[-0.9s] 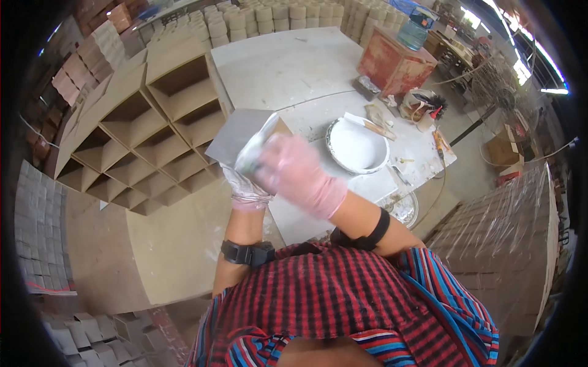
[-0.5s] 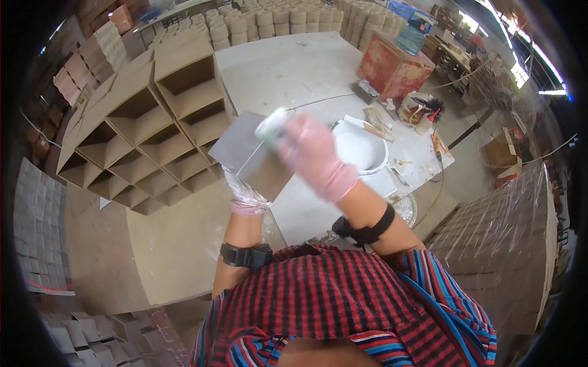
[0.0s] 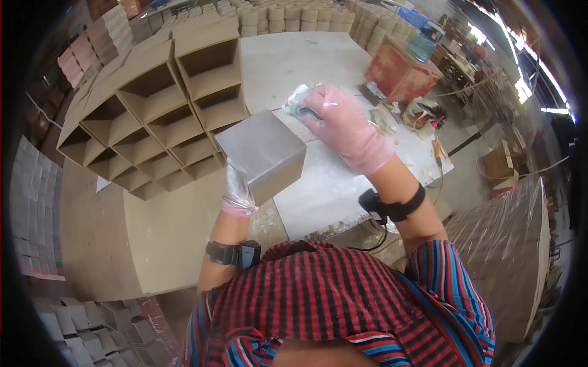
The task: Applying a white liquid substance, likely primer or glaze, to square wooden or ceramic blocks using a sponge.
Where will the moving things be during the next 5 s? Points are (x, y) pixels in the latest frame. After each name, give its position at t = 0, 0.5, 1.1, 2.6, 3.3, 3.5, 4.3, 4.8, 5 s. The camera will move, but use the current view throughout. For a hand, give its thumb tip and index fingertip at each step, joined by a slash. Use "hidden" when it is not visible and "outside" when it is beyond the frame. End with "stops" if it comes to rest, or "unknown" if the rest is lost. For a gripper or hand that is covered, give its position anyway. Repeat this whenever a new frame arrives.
square wooden box: (263, 156) (253, 182) (227, 195) (181, 352) outside outside outside stops
green sponge coated in white: (297, 102) (240, 176) (233, 233) (210, 232) (170, 302) (164, 309) (156, 349) outside outside
left hand: (235, 143)/(259, 131) (237, 159)/(263, 148) (213, 191)/(235, 176) (175, 364)/(167, 354) outside outside outside outside outside
right hand: (297, 122)/(289, 113) (254, 182)/(241, 171) (246, 224)/(229, 222) (193, 214)/(191, 226) (154, 293)/(159, 303) (149, 300)/(155, 312) (143, 352)/(143, 354) outside outside

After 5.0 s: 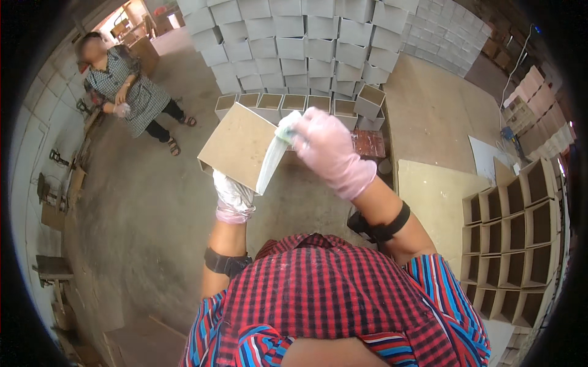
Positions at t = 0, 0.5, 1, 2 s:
square wooden box: (243, 149) (254, 151) (269, 164) (260, 159)
green sponge coated in white: (288, 128) (294, 137) (280, 119) (251, 196)
left hand: (215, 150)/(236, 132) (223, 144)/(253, 126) (243, 150)/(265, 133) (247, 164)/(264, 152)
right hand: (282, 143)/(285, 134) (304, 149)/(304, 144) (287, 131)/(284, 125) (271, 190)/(264, 184)

